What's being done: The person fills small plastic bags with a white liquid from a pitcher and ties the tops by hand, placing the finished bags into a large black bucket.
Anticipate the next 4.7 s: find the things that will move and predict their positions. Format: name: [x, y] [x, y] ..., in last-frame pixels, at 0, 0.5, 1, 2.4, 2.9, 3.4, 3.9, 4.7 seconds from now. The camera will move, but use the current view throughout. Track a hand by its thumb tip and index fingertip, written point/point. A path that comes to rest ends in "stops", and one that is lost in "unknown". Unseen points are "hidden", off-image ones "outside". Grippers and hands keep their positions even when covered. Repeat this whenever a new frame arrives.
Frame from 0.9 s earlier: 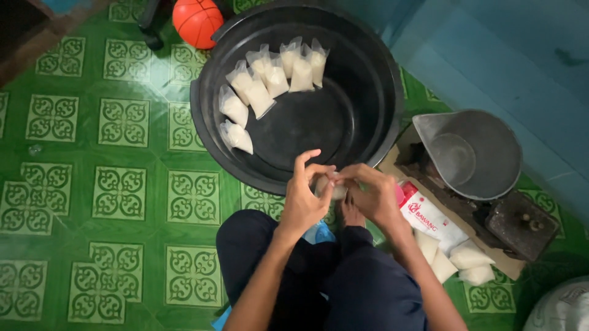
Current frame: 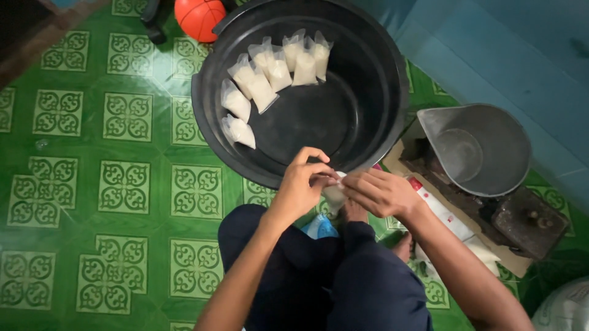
small plastic bag with white filling: [335, 190] [334, 185] [336, 186] [338, 183] [343, 182] stops
left hand: [331, 178]/[336, 178] [325, 183]/[325, 182] [335, 186]/[331, 182] [343, 180]/[347, 172] [342, 183]/[342, 180] [344, 182]/[343, 179] [343, 177]/[337, 178] [334, 178]/[332, 175]
right hand: [349, 195]/[344, 190] [340, 195]/[339, 192] [345, 196]/[346, 195] [352, 188]/[349, 183] [355, 193]/[351, 190] [353, 195]/[352, 195] [357, 186]/[351, 181] [360, 178]/[359, 185]

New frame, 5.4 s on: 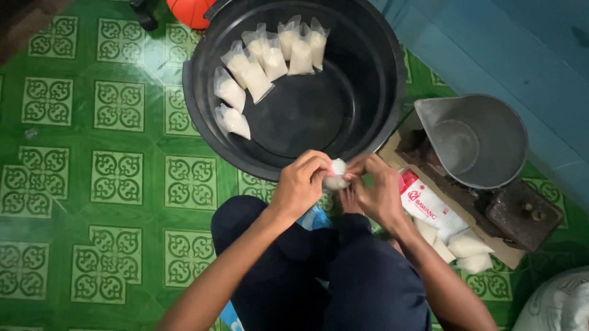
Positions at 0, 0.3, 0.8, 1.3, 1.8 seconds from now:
left hand: [332, 165]/[330, 173] [324, 162]/[321, 174] [337, 177]/[335, 156] [333, 167]/[337, 173] [330, 166]/[329, 175]
right hand: [344, 173]/[348, 175] [346, 173]/[351, 175] [348, 170]/[348, 163] [347, 173]/[351, 171] [353, 166]/[351, 170]

